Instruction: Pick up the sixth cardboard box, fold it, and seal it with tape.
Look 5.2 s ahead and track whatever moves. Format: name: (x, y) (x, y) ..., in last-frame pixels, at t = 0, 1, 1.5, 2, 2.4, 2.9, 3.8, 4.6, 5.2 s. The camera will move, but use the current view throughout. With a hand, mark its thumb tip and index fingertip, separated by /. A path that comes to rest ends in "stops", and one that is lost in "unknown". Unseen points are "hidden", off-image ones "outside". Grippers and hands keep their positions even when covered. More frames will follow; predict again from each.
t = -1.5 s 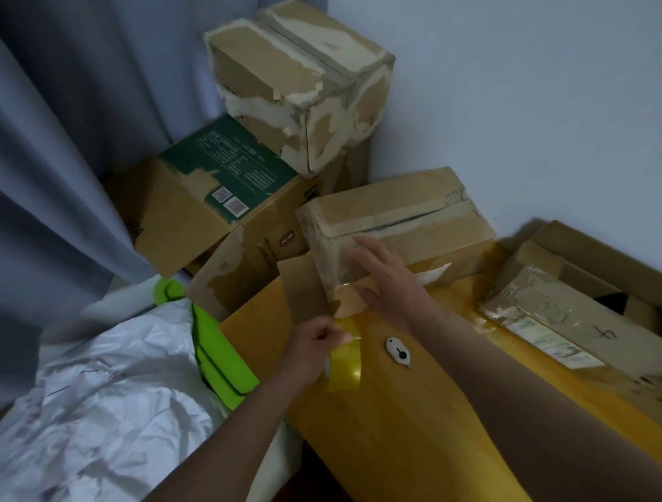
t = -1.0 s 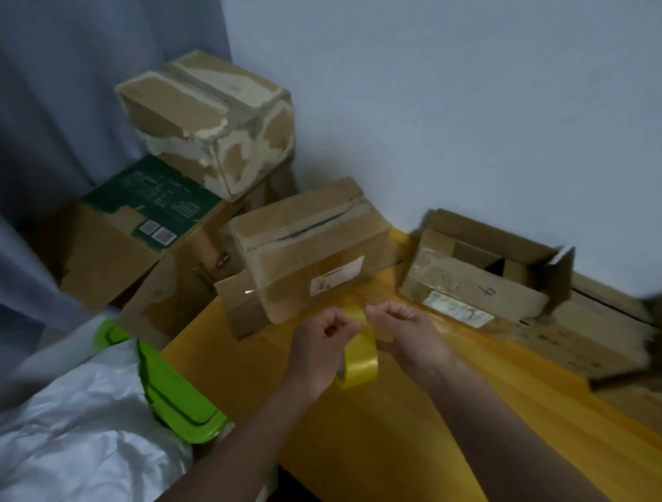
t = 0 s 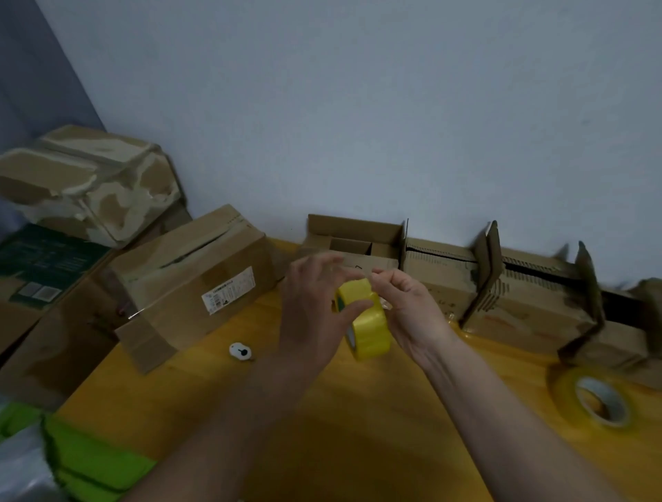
brown cardboard box with white shipping label: (194, 279) (194, 279) (194, 279) (194, 279) (200, 271) (202, 277) (203, 298) (206, 298) (209, 299)
yellowish tape roll with green core: (364, 321) (368, 338) (374, 354) (385, 393) stops
left hand: (372, 300)/(362, 273) (361, 295)/(354, 297) (322, 330)/(304, 289) (221, 345)/(225, 322) (115, 259)/(115, 245) (128, 269)/(136, 263) (142, 355)/(152, 316) (122, 341)/(151, 318) (123, 345)/(151, 324)
right hand: (368, 277)/(375, 286) (371, 302)/(367, 298) (365, 364)/(373, 361) (323, 360)/(335, 342) (193, 319)/(221, 302) (141, 291)/(190, 285) (162, 351)/(196, 312) (135, 351)/(179, 298) (135, 360)/(176, 300)

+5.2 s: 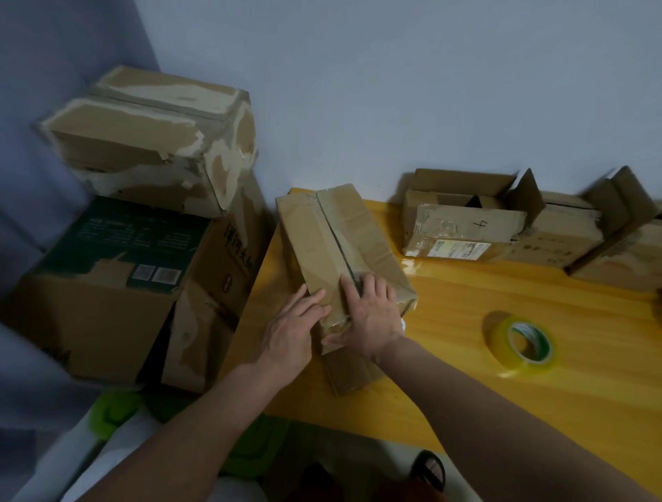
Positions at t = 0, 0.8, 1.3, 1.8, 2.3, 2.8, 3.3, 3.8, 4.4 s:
brown cardboard box with white shipping label: (341, 267) (344, 258) (342, 258) (338, 266) (348, 285) (349, 294) (357, 286) (373, 263) (379, 264)
small white oval cutter: (401, 325) (401, 325) (401, 325) (398, 314) (438, 336) (476, 357) stops
left hand: (309, 323)/(332, 299) (387, 317)/(374, 266) (369, 326)/(381, 269) (415, 312)/(364, 275) (362, 365)/(373, 317) (302, 309)/(301, 260) (421, 347)/(424, 298) (387, 322)/(409, 275) (472, 345)/(479, 340)
right hand: (322, 337)/(343, 272) (390, 309)/(382, 268) (392, 319)/(377, 268) (394, 338)/(387, 317) (432, 256)/(436, 250) (415, 293)/(428, 296) (437, 284)/(453, 273) (445, 307)/(437, 296) (523, 362)/(516, 350)

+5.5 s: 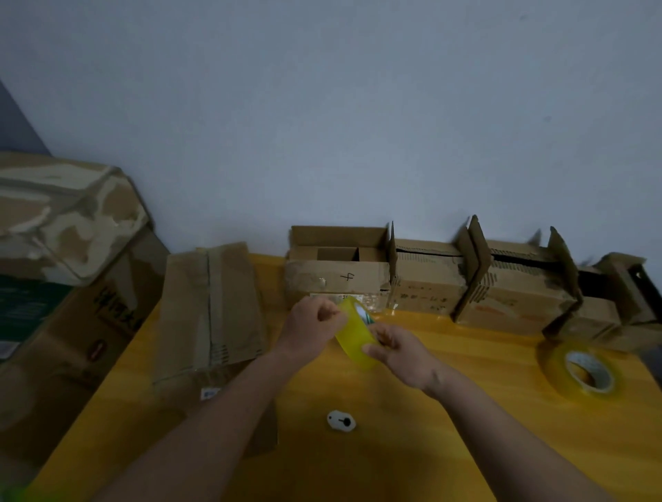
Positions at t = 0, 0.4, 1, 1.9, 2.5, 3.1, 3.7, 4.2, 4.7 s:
brown cardboard box with white shipping label: (212, 326) (212, 326) (212, 326) (212, 326) (212, 326) (212, 326) (212, 326) (210, 326) (189, 323)
yellowish tape roll with green core: (358, 331) (352, 313) (336, 316) (306, 374) (290, 355) (287, 350) (290, 358) (287, 360) (248, 392)
left hand: (341, 317)/(339, 316) (312, 292)/(311, 298) (231, 324)/(232, 335) (138, 387)/(135, 411) (128, 384)/(134, 397) (128, 385)/(132, 399) (148, 398)/(146, 402) (163, 382)/(146, 370) (224, 359)/(194, 336)
right hand: (360, 347)/(358, 347) (348, 337)/(363, 284) (362, 321)/(350, 281) (330, 365)/(294, 332) (316, 350)/(281, 321) (310, 349)/(281, 320) (309, 355)/(284, 329) (309, 354)/(278, 328) (246, 399)/(246, 354)

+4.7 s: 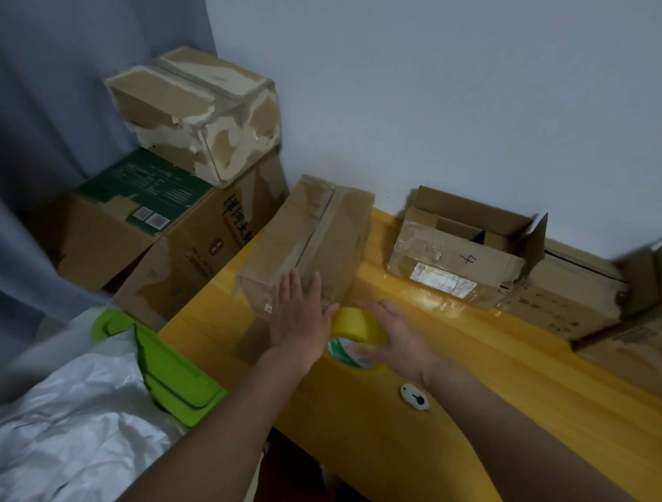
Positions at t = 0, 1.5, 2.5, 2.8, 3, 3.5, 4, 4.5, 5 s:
brown cardboard box with white shipping label: (308, 252) (320, 235) stops
yellowish tape roll with green core: (355, 337) (314, 324) (321, 328) (322, 330) (320, 332) (318, 331) (312, 344) (350, 344) (450, 347)
small white oval cutter: (415, 396) (303, 273) (324, 282) (315, 293) (318, 292) (360, 324) (364, 308) stops
left hand: (334, 298)/(311, 266) (313, 289)/(294, 310) (320, 305)/(307, 299) (318, 304)/(302, 301) (317, 303)/(302, 301) (319, 307)/(303, 300) (320, 313)/(309, 304) (360, 323)/(350, 307) (457, 328)/(448, 304)
right hand: (348, 343)/(354, 300) (309, 262)/(318, 275) (324, 284)/(318, 283) (318, 295)/(307, 290) (328, 295)/(316, 290) (364, 318)/(361, 311) (299, 277)/(286, 254) (356, 309)/(349, 301) (462, 314)/(465, 317)

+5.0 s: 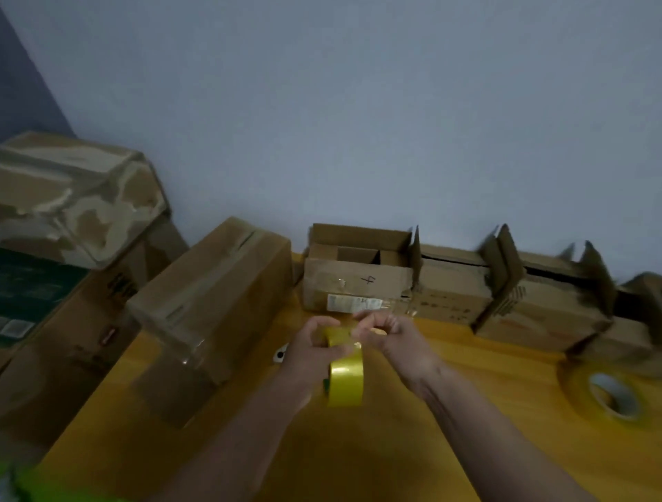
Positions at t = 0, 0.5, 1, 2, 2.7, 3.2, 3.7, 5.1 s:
yellowish tape roll with green core: (344, 371) (403, 349) (429, 359) (480, 369) (413, 383) (417, 395) stops
left hand: (354, 349)/(343, 328) (401, 329)/(379, 278) (425, 324)/(428, 292) (485, 322)/(490, 326) (366, 390)/(362, 364) (166, 316)/(171, 289) (128, 318)/(142, 298) (105, 353)/(142, 324)
right hand: (352, 335)/(352, 338) (405, 298)/(416, 310) (426, 298)/(435, 309) (491, 328)/(483, 318) (416, 400)/(420, 394) (310, 351)/(310, 357) (213, 313)/(229, 307) (130, 340)/(167, 298)

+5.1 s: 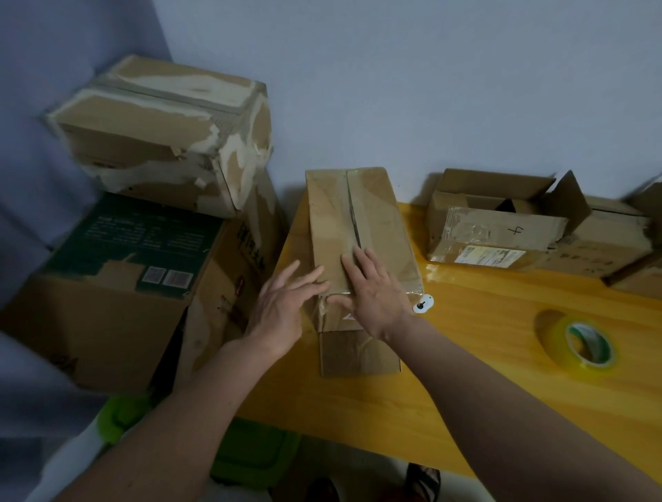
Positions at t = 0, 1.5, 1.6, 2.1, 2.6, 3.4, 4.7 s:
brown cardboard box with white shipping label: (360, 254) (352, 242) (353, 241) (354, 238) (353, 264) (354, 266) (360, 222)
left hand: (296, 306)/(330, 277) (373, 280)/(346, 258) (379, 289)/(351, 259) (368, 301)/(361, 252) (376, 321)/(372, 273) (364, 335)/(362, 308) (293, 265)/(285, 249)
right hand: (328, 293)/(343, 250) (407, 247)/(397, 248) (416, 248)/(394, 255) (395, 284)/(412, 246) (400, 334)/(399, 295) (342, 233)/(345, 207) (457, 240)/(445, 231)

